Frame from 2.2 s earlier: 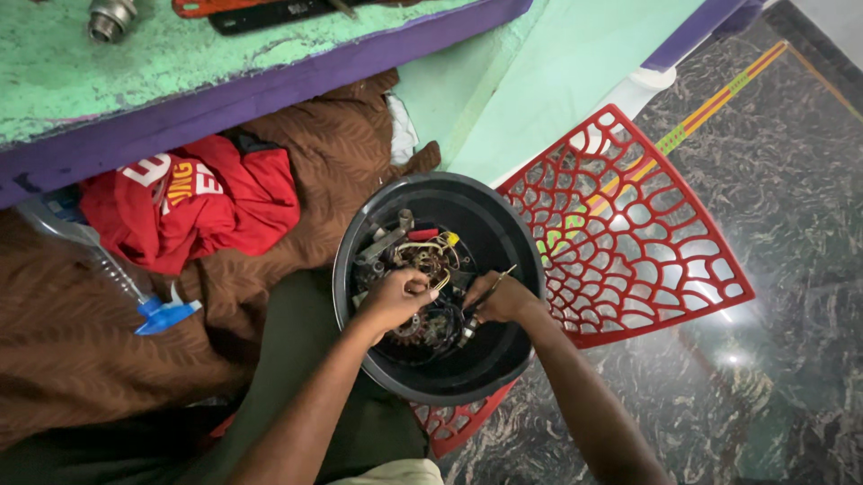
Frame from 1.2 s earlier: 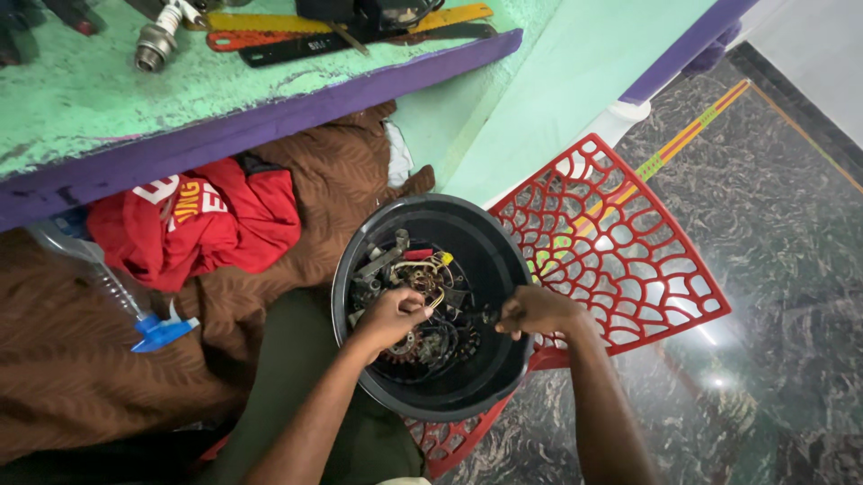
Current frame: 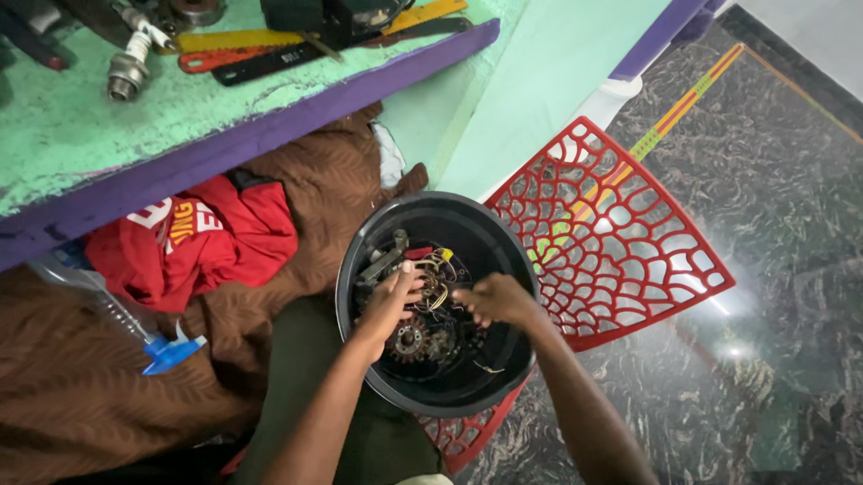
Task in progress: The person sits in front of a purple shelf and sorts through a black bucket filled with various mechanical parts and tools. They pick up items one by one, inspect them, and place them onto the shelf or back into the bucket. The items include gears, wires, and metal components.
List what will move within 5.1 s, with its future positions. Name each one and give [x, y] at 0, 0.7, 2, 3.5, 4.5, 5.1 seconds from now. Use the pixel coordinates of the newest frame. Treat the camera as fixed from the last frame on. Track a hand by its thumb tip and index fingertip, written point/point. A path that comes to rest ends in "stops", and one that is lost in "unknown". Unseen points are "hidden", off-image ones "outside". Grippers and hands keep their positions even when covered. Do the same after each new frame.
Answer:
flat rusty metal piece: hidden outside outside [435, 183] [371, 336] hidden
left hand: [406, 267]/[418, 272] [400, 130]/[413, 84] outside [419, 202]/[393, 142] [382, 259]/[380, 248] [383, 255]/[380, 259]
right hand: [455, 295]/[475, 314] [441, 180]/[439, 180] outside [455, 209]/[450, 189] [375, 335]/[378, 326] [379, 315]/[379, 304]

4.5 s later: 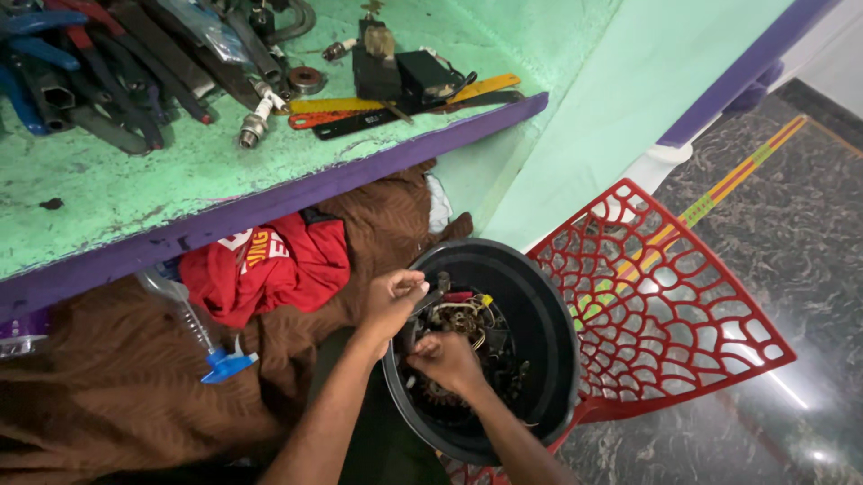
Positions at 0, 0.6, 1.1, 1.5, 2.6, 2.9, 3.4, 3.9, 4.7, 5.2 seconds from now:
black box with cable and white connector: [426, 77] [426, 77] [426, 77] [426, 77] outside [463, 16] [440, 135] [468, 246] [451, 324] [440, 368]
left hand: [425, 288]/[424, 278] [427, 284]/[424, 288] [437, 189]/[428, 214] [363, 36]/outside [384, 64]/[364, 25] [404, 65]/[374, 8] [427, 160]/[414, 133] [463, 266]/[451, 252] [442, 285]/[436, 275] [437, 289]/[439, 285]
right hand: [413, 361]/[417, 354] [420, 341]/[420, 331] [455, 218]/[454, 204] [430, 99]/[457, 36] [488, 47]/outside [497, 54]/outside [477, 155]/[490, 79] [455, 278]/[494, 216] [437, 354]/[453, 300] [432, 373]/[439, 323]

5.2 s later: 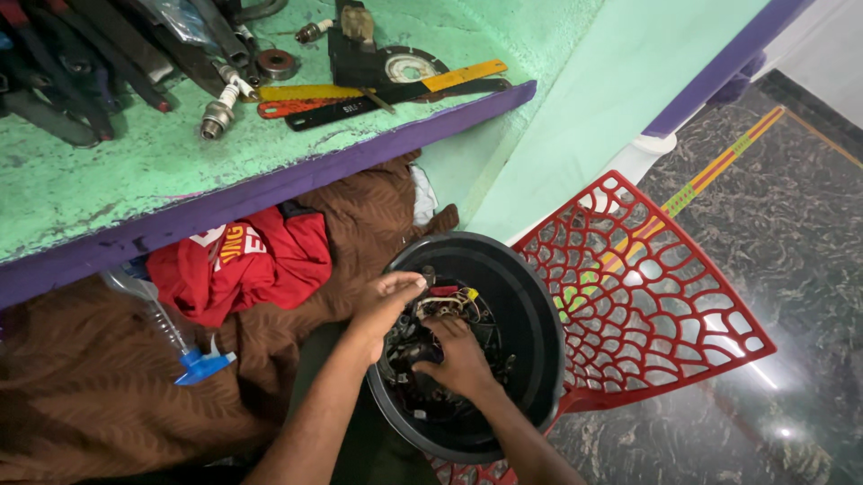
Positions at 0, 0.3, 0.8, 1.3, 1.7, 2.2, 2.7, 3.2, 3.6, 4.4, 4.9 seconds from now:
black box with cable and white connector: [423, 368] [423, 382] [430, 388] stops
large black module with socket: [352, 59] [352, 59] [352, 59] [354, 48] [356, 39] [408, 13] [470, 137] [470, 232] [440, 280] [419, 293] [419, 293]
left hand: [421, 286]/[424, 282] [436, 309]/[436, 305] [435, 297]/[438, 276] [350, 31]/outside [298, 42]/outside [343, 47]/outside [403, 125]/[410, 84] [428, 281]/[425, 247] [410, 286]/[410, 259] [401, 291]/[404, 266] [399, 271]/[407, 251]
right hand: [416, 370]/[423, 320] [427, 399]/[414, 356] [445, 303]/[448, 286] [399, 121]/[430, 72] [337, 62]/outside [448, 18]/[441, 14] [499, 169]/[493, 128] [465, 256]/[489, 218] [449, 302]/[449, 265] [445, 286]/[451, 269] [460, 256]/[462, 244]

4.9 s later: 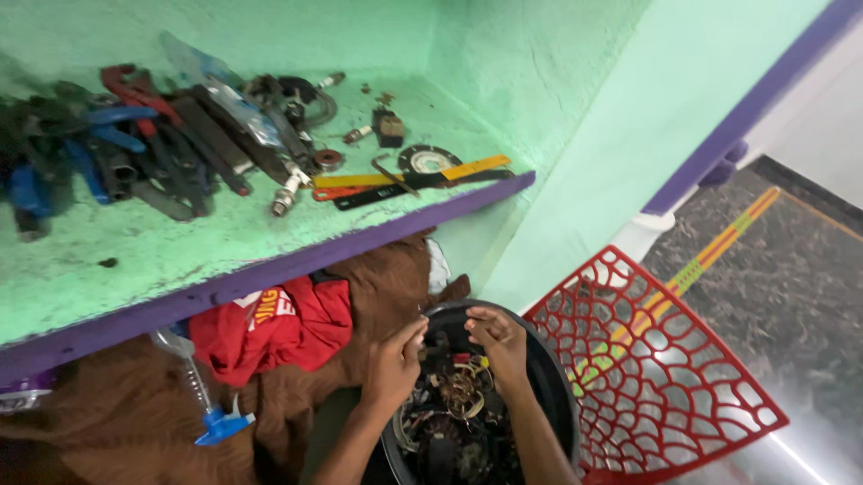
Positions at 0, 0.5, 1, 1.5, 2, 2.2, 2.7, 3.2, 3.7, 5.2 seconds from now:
small black module with beige socket: [388, 128] [388, 128] [396, 132] [396, 123] [391, 127] [397, 125] [434, 125] [513, 234] [474, 327] [451, 356]
left hand: [416, 337]/[423, 318] [422, 260]/[398, 273] [370, 150]/[379, 102] [337, 150]/[342, 103] [372, 148]/[376, 92] [377, 140]/[377, 97] [406, 168]/[418, 133] [441, 198]/[428, 189] [459, 356]/[449, 320] [435, 355]/[440, 347]
right hand: [471, 324]/[472, 312] [436, 247]/[438, 226] [401, 147]/[401, 115] [392, 142]/[399, 121] [408, 150]/[416, 118] [417, 143]/[430, 109] [446, 137]/[456, 112] [510, 241]/[518, 222] [486, 320]/[494, 310] [472, 348]/[467, 342]

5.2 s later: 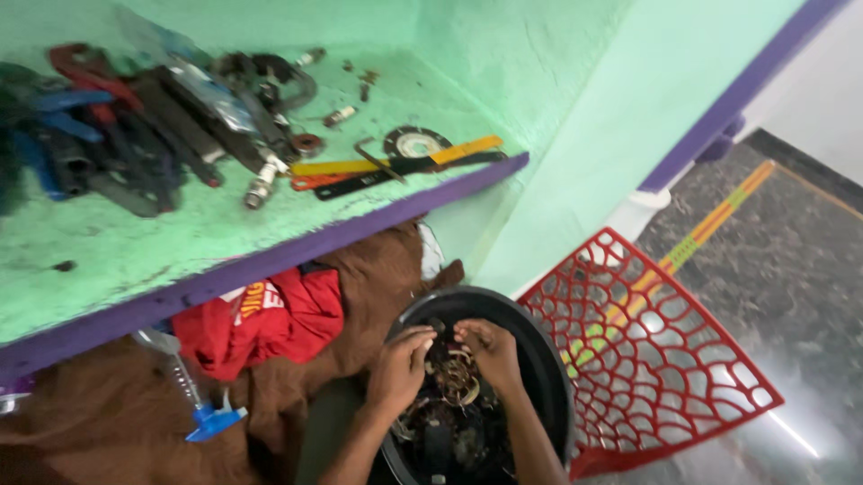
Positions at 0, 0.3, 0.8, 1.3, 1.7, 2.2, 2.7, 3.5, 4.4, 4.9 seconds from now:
small black round fitting: hidden hidden hidden [282, 96] [272, 54] [241, 51] [275, 26] [267, 33] [418, 182] [443, 294]
dark cylindrical metal tool: hidden hidden hidden hidden [214, 52] [178, 57] [155, 33] [176, 67] [200, 126] [215, 180]
left hand: [426, 343]/[432, 334] [418, 321]/[419, 311] [229, 47]/[229, 28] [162, 58]/[162, 25] [193, 67]/[192, 30] [211, 80]/[198, 45] [185, 52]/[167, 13] [199, 82]/[207, 50] [213, 139]/[224, 119] [436, 321]/[432, 288]
right hand: [464, 333]/[459, 327] [442, 310]/[435, 301] [332, 150]/[322, 128] [292, 111]/[259, 81] [276, 73]/[271, 42] [238, 70]/[234, 38] [271, 44]/[272, 8] [261, 47]/[264, 13] [403, 199]/[419, 172] [444, 306]/[453, 283]

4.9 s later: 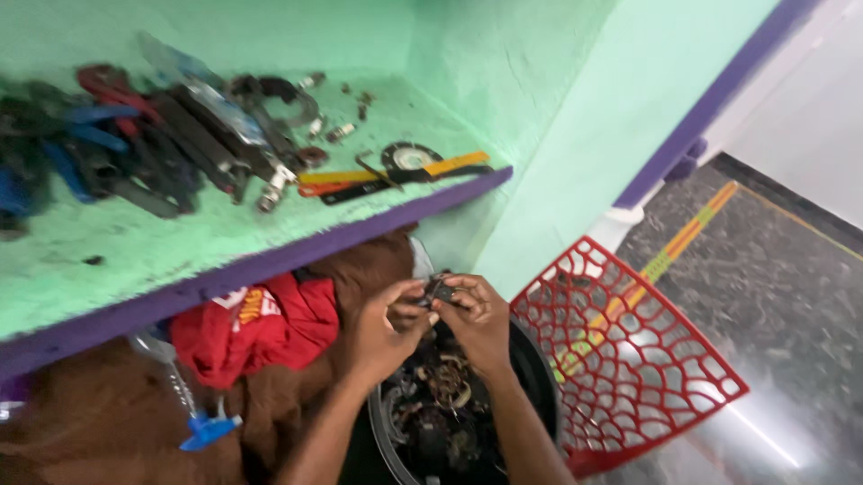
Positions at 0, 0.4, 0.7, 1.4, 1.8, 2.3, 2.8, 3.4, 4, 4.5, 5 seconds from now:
small black round fitting: [438, 290] [453, 355] [439, 387] hidden hidden hidden hidden hidden hidden hidden hidden
dark cylindrical metal tool: [239, 179] [239, 179] [239, 179] [239, 179] [239, 179] [239, 179] [239, 179] hidden hidden [211, 164] [215, 175]
thin steel bolt: hidden hidden hidden hidden hidden hidden hidden [240, 163] [258, 147] [251, 172] [281, 200]
left hand: [433, 314]/[428, 284] [445, 364]/[443, 350] [429, 362]/[421, 347] [424, 370]/[422, 355] [426, 347]/[429, 339] [278, 158]/[263, 184] [176, 88]/[169, 88] [223, 124]/[227, 132] [234, 162]/[246, 159] [223, 152]/[232, 148] [260, 205]/[247, 196]
right hand: [439, 302]/[447, 281] [455, 364]/[462, 348] [443, 397]/[449, 383] [440, 381]/[440, 377] [436, 346]/[435, 340] [323, 239]/[329, 202] [241, 205]/[246, 143] [238, 190]/[252, 129] [241, 171]/[277, 120] [237, 172]/[242, 161] [318, 191]/[300, 159]

